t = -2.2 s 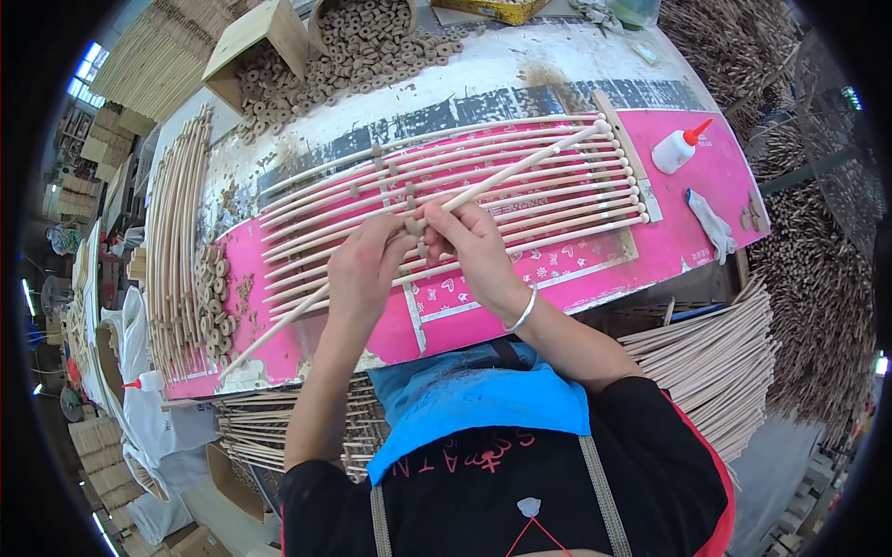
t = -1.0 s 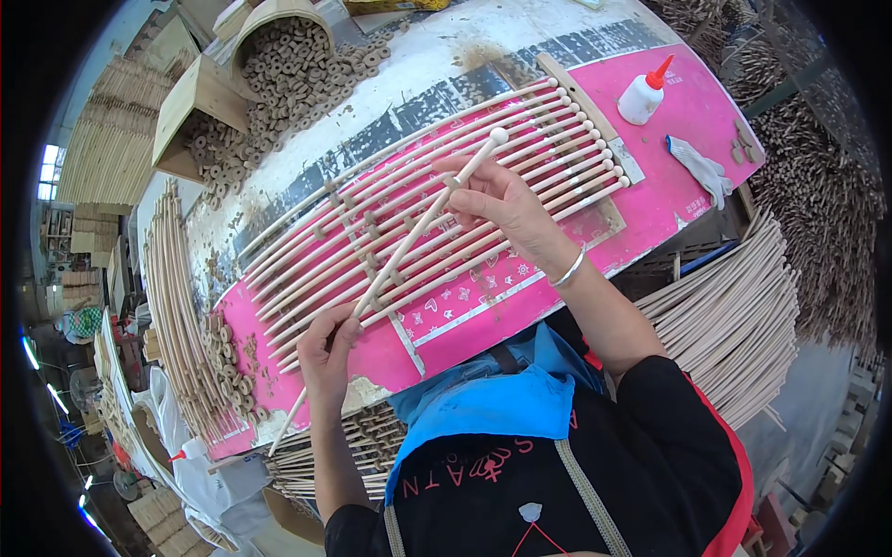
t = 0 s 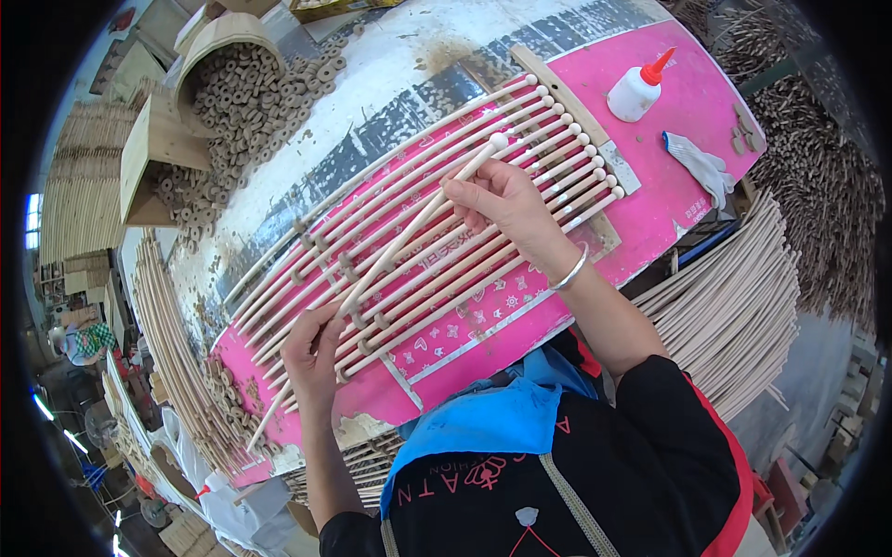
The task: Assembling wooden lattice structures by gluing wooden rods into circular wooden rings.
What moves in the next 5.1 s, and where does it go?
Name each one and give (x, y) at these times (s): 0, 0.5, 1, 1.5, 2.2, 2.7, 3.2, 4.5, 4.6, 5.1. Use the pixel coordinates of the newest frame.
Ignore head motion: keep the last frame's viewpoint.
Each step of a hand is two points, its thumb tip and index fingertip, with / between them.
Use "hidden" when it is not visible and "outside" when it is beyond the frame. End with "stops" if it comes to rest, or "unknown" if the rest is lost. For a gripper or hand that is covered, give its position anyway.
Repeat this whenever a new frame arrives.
wooden rod with ball tip and ring: (379, 267) (355, 170) (373, 167) (371, 159) (372, 157) (352, 158) stops
wooden rod with ball tip and ring: (351, 182) (351, 182) (351, 182) (351, 182) (351, 182) (367, 195) (364, 269) (382, 284) (385, 283) (389, 277)
left hand: (338, 320)/(338, 307) (347, 171)/(348, 163) (368, 158)/(372, 151) (366, 153)/(369, 146) (367, 169)/(368, 154) (350, 220)/(355, 200) (314, 329)/(311, 309) (337, 357)/(335, 336) (338, 354)/(337, 333) (342, 335)/(342, 314)
right hand: (451, 179)/(448, 191) (513, 133)/(497, 158) (527, 141)/(514, 156) (492, 87)/(483, 75) (521, 89)/(513, 77) (454, 156)/(436, 166) (421, 198)/(404, 219) (467, 209)/(448, 193) (469, 211)/(451, 195) (491, 201)/(480, 198)

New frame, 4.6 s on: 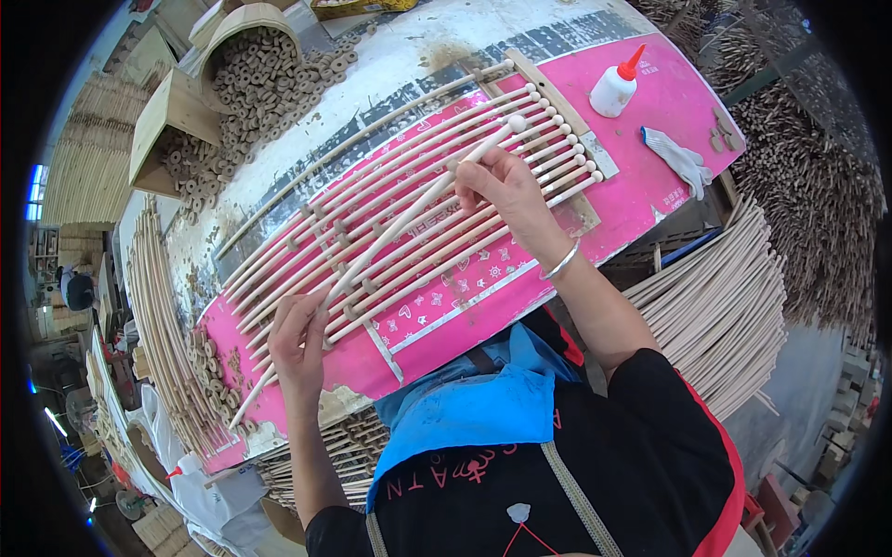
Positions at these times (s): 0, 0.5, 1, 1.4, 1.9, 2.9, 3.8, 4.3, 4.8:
wooden rod with ball tip and ring: (374, 248) (378, 241) (361, 202) (371, 160) (374, 154) (373, 157) (361, 165) stops
wooden rod with ball tip and ring: (362, 177) (362, 177) (362, 177) (362, 177) (362, 177) (362, 177) (373, 233) (373, 245) (390, 256)
left hand: (322, 313)/(323, 292) (328, 295)/(330, 273) (334, 217)/(341, 199) (360, 161)/(365, 149) (358, 164)/(364, 150) (359, 164)/(364, 148) (315, 276)/(303, 240) (327, 285)/(326, 263) (370, 283)/(354, 234)
right hand: (455, 175)/(440, 165) (476, 167)/(466, 169) (511, 119)/(511, 138) (525, 117)/(521, 127) (515, 81)/(510, 74) (509, 91)/(503, 81) (465, 146)/(449, 167) (431, 182)/(417, 199) (384, 273)/(373, 260)

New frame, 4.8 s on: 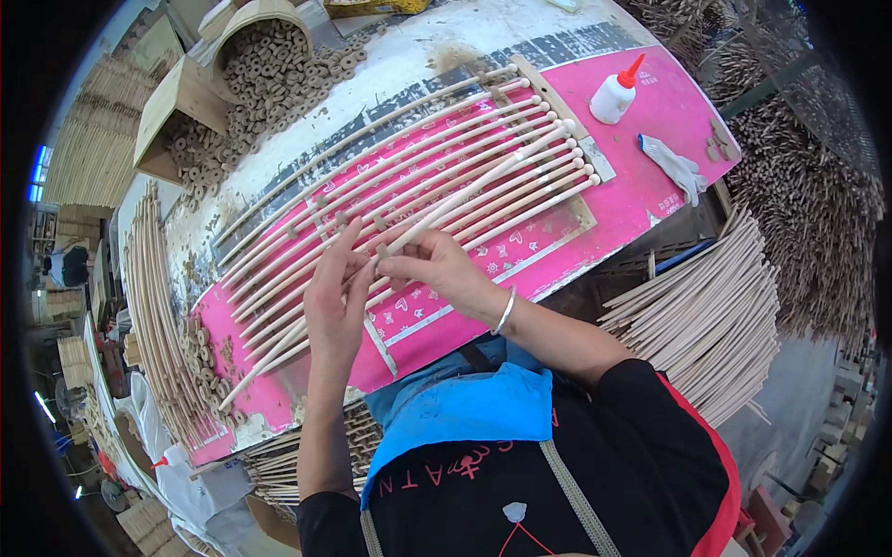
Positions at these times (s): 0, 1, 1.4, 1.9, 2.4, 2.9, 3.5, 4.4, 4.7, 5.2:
wooden rod with ball tip and ring: (389, 251) (374, 255) (383, 254) (344, 156) (357, 146) (361, 136) (363, 143) (344, 134) stops
wooden rod with ball tip and ring: (367, 181) (367, 181) (367, 181) (367, 181) (367, 181) (367, 181) (367, 181) (358, 184) (363, 237) (358, 258)
left hand: (369, 272)/(357, 222) (329, 294)/(334, 276) (339, 284)/(344, 266) (332, 154)/(338, 141) (354, 131)/(359, 123) (352, 127)/(358, 119) (356, 128)/(362, 121) (328, 208)/(341, 188) (317, 282)/(304, 247) (346, 283)/(334, 269)
right hand: (384, 262)/(373, 250) (474, 177)/(463, 174) (490, 176)/(482, 180) (515, 125)/(507, 138) (519, 126)/(508, 134) (490, 71)/(484, 64) (479, 73)/(476, 69) (456, 176)/(446, 174) (453, 157)/(435, 170) (406, 202)/(389, 217)

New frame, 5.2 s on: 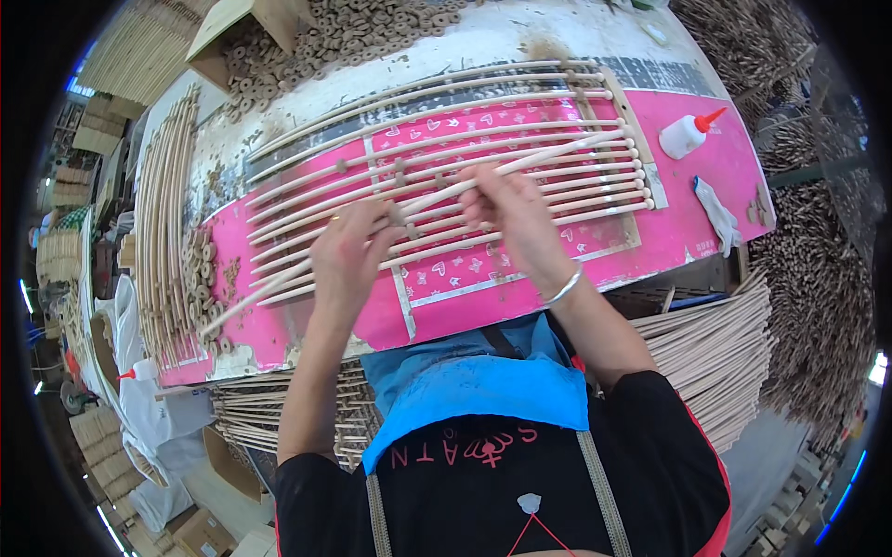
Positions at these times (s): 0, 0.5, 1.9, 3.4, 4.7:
wooden rod with ball tip and ring: (411, 209) (423, 211) (432, 173) (425, 114) (425, 114)
wooden rod with ball tip and ring: (410, 148) (410, 148) (410, 148) (457, 150) (433, 211)
left hand: (394, 231)/(385, 213) (407, 226)/(413, 190) (423, 171)/(435, 156) (436, 163)/(459, 142) (425, 222)/(424, 170)
right hand: (481, 168)/(457, 177) (457, 194)/(443, 183) (575, 134)/(568, 148) (564, 153)/(546, 151) (466, 200)/(451, 183)

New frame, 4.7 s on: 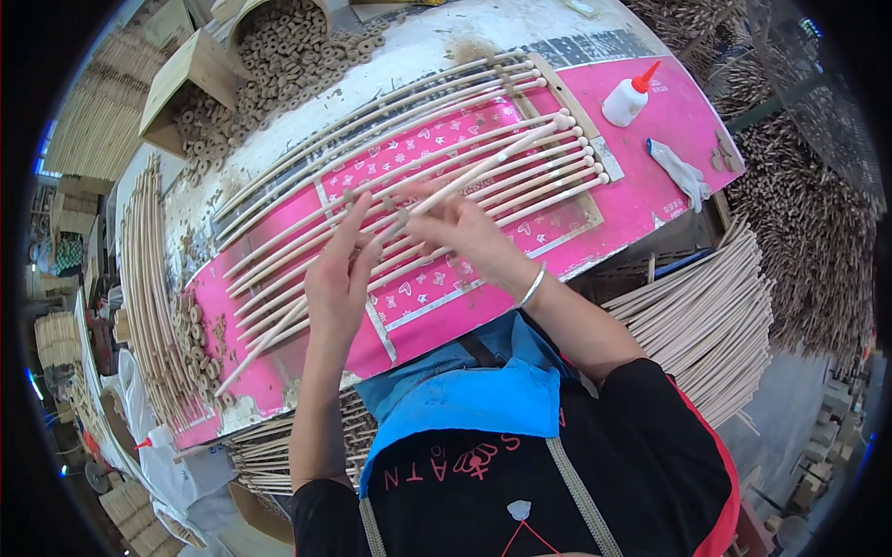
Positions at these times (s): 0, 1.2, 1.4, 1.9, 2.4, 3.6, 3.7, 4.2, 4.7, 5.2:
wooden rod with ball tip and ring: (386, 235) (381, 237) (384, 229) (394, 167) (402, 162) (375, 165) stops
wooden rod with ball tip and ring: hidden hidden hidden (396, 215) (396, 215) (396, 215) (396, 215) (390, 222) (396, 241) (383, 252)
left hand: (379, 248)/(366, 199) (364, 250)/(370, 228) (368, 240)/(374, 219) (402, 159)/(409, 145) (416, 148)/(421, 138) (373, 188)/(379, 177) (367, 189)/(373, 174) (316, 283)/(309, 255) (381, 260)/(374, 244) (366, 273)/(364, 260)
right hand: (410, 219)/(396, 205) (491, 165)/(482, 164) (494, 154)/(491, 166) (546, 117)/(536, 132) (546, 122)/(543, 121) (529, 152)/(527, 144) (510, 167)/(508, 159) (472, 157)/(451, 172) (425, 212)/(406, 223) (468, 194)/(455, 193)

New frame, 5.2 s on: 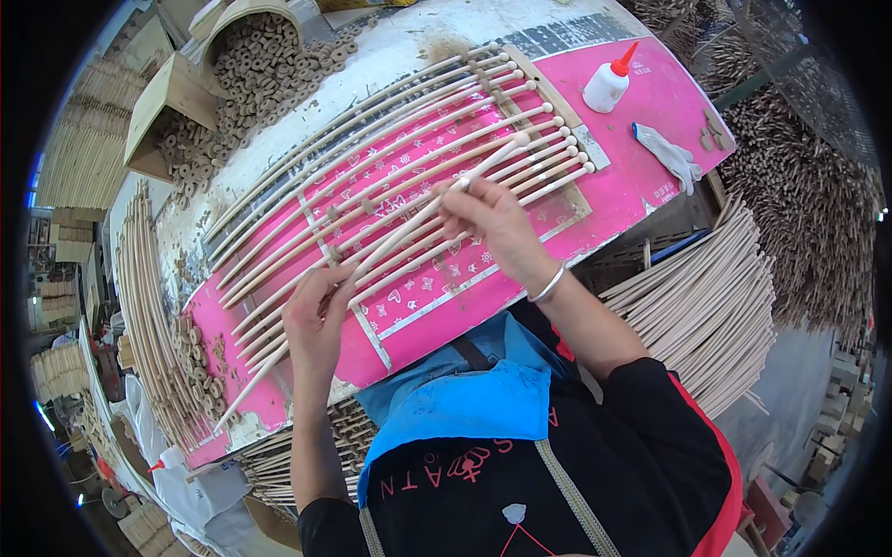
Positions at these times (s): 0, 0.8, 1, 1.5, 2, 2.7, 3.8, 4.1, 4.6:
wooden rod with ball tip and ring: (371, 260) (421, 294) (435, 293) (439, 285) (432, 288) (425, 287) stops
wooden rod with ball tip and ring: (390, 278) (390, 278) (390, 278) (390, 278) (390, 278) (429, 257) (415, 268) (408, 270) (414, 275)
left hand: (353, 285)/(350, 271) (418, 297)/(419, 284) (447, 288)/(447, 275) (451, 279)/(452, 263) (421, 270)/(427, 248) (347, 315)/(332, 273) (410, 273)/(393, 219) (389, 289)/(378, 244) (404, 284)/(410, 263)
right hand: (448, 196)/(435, 196) (549, 214)/(535, 211) (565, 208)/(562, 221) (568, 220)/(574, 197) (572, 214)/(574, 197) (527, 199)/(505, 209) (435, 255)/(421, 236) (491, 203)/(479, 193) (522, 202)/(510, 193)

